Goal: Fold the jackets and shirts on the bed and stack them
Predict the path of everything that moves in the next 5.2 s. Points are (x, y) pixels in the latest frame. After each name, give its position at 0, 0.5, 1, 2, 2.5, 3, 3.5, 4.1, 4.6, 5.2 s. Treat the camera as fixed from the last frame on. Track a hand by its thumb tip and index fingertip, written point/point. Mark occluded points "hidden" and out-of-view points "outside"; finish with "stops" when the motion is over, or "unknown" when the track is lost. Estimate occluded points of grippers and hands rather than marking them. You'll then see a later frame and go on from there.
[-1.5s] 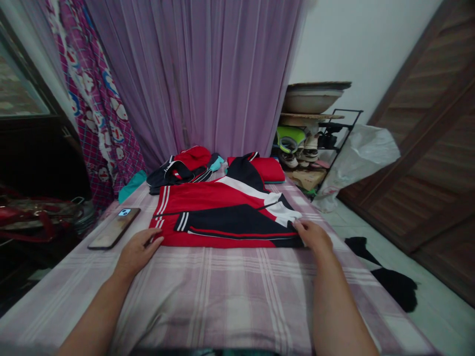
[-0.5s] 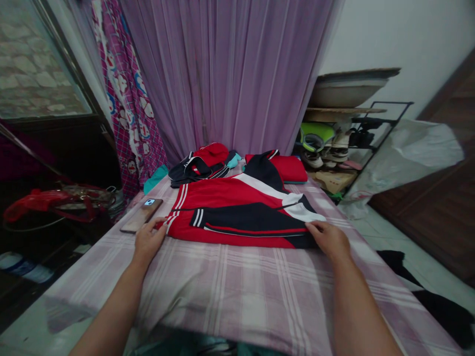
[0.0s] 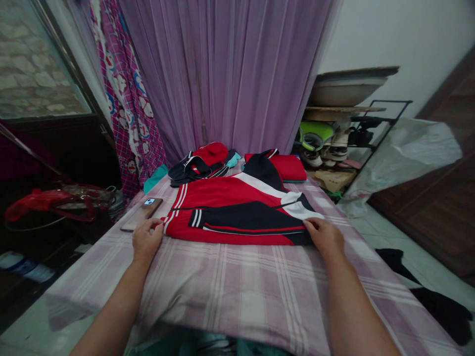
left hand: (160, 225)/(163, 224) (177, 217)/(177, 213) (202, 222)/(193, 217) (214, 238)/(214, 228) (211, 238)/(217, 230) (212, 236)/(214, 224) (214, 241)/(217, 227) (208, 235)/(207, 220) (197, 226)/(198, 213) (198, 228)/(196, 216)
right hand: (304, 222)/(303, 223) (314, 220)/(312, 223) (304, 222)/(302, 222) (303, 230)/(297, 227) (316, 237)/(306, 236) (311, 221)/(302, 216) (281, 228)/(280, 218) (281, 231)/(280, 220) (282, 231)/(280, 220) (281, 226)/(277, 221)

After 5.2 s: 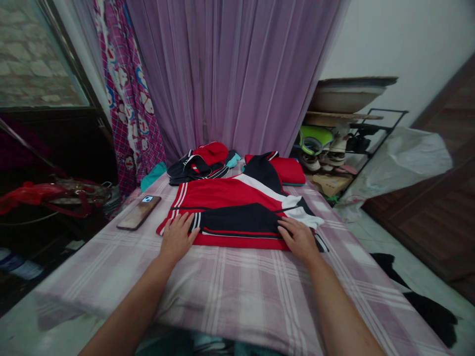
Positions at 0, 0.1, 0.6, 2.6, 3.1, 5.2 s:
left hand: (196, 228)/(195, 215) (196, 228)/(196, 216) (196, 228)/(196, 218) (181, 202)/(177, 205) (180, 199)/(176, 201) (204, 208)/(207, 203)
right hand: (279, 228)/(275, 223) (276, 231)/(273, 225) (277, 232)/(273, 225) (301, 212)/(304, 214) (299, 213)/(304, 215) (271, 148)/(272, 144)

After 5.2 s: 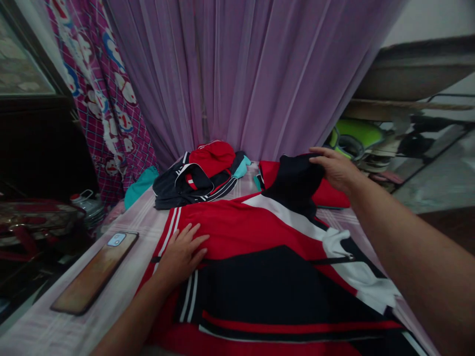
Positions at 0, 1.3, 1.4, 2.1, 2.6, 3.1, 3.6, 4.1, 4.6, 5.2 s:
red, navy and white track jacket: (256, 265) (250, 266) (251, 269) (253, 279) (254, 273) (253, 277) (251, 277) stops
left hand: (203, 248)/(208, 236) (185, 214)/(186, 203) (185, 215)/(189, 201) (180, 237)/(182, 232) (177, 240)/(191, 233) (177, 255)/(180, 253) (174, 230)/(186, 222) (173, 237)/(186, 227) (177, 235)/(183, 232) (179, 228)/(183, 223)
right hand: (306, 158)/(307, 149) (313, 239)/(311, 238) (321, 226)/(316, 226) (329, 250)/(343, 266) (346, 221)/(336, 219) (332, 225)/(334, 220) (328, 217)/(334, 200) (330, 216)/(331, 205) (313, 222)/(313, 211) (322, 249)/(319, 232)

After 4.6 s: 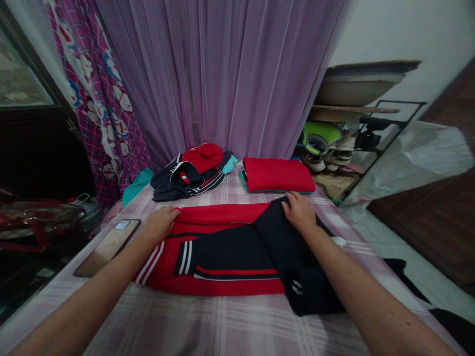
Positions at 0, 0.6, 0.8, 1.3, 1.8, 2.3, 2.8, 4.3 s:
red, navy and white track jacket: (235, 247) (234, 247) (235, 247) (236, 246) (237, 246) (245, 251) (244, 249) (239, 248)
left hand: (174, 219)/(179, 218) (176, 213)/(179, 211) (182, 217)/(189, 209) (257, 264)/(264, 246) (312, 297)/(302, 276) (250, 267)/(245, 251) (192, 253)/(190, 238) (200, 227)/(200, 214)
right hand: (284, 202)/(285, 195) (291, 222)/(290, 211) (291, 220)/(282, 214) (288, 230)/(285, 233) (320, 234)/(316, 237) (324, 240)/(312, 230) (303, 248)/(289, 237) (276, 211)/(275, 201)

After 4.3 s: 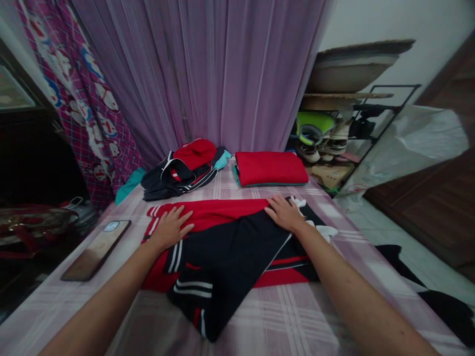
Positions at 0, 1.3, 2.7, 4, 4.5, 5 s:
left hand: (191, 225)/(192, 212) (176, 223)/(178, 215) unknown
right hand: (267, 204)/(266, 194) (277, 230)/(271, 227) (281, 213)/(279, 207) (273, 212)/(274, 204) (263, 205)/(264, 197) (227, 213)/(227, 199)

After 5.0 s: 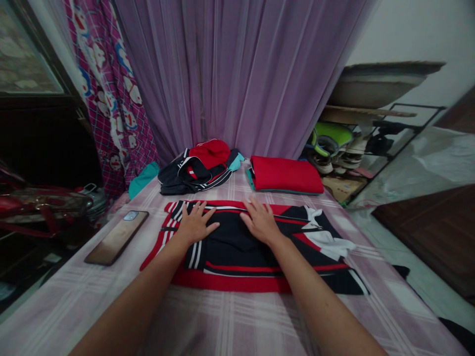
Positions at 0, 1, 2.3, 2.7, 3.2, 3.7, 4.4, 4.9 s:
left hand: (219, 222)/(215, 208) (221, 215)/(219, 205) (216, 216)/(211, 204) (216, 216)/(212, 204) (216, 215)/(212, 203) (217, 215)/(212, 204) (181, 222)/(184, 212) (164, 229)/(168, 223)
right hand: (244, 214)/(244, 201) (241, 224)/(238, 217) (308, 206)/(307, 206) (309, 200)/(307, 195) (288, 207)/(287, 201) (249, 237)/(247, 222) (254, 237)/(251, 225) (272, 245)/(266, 238)

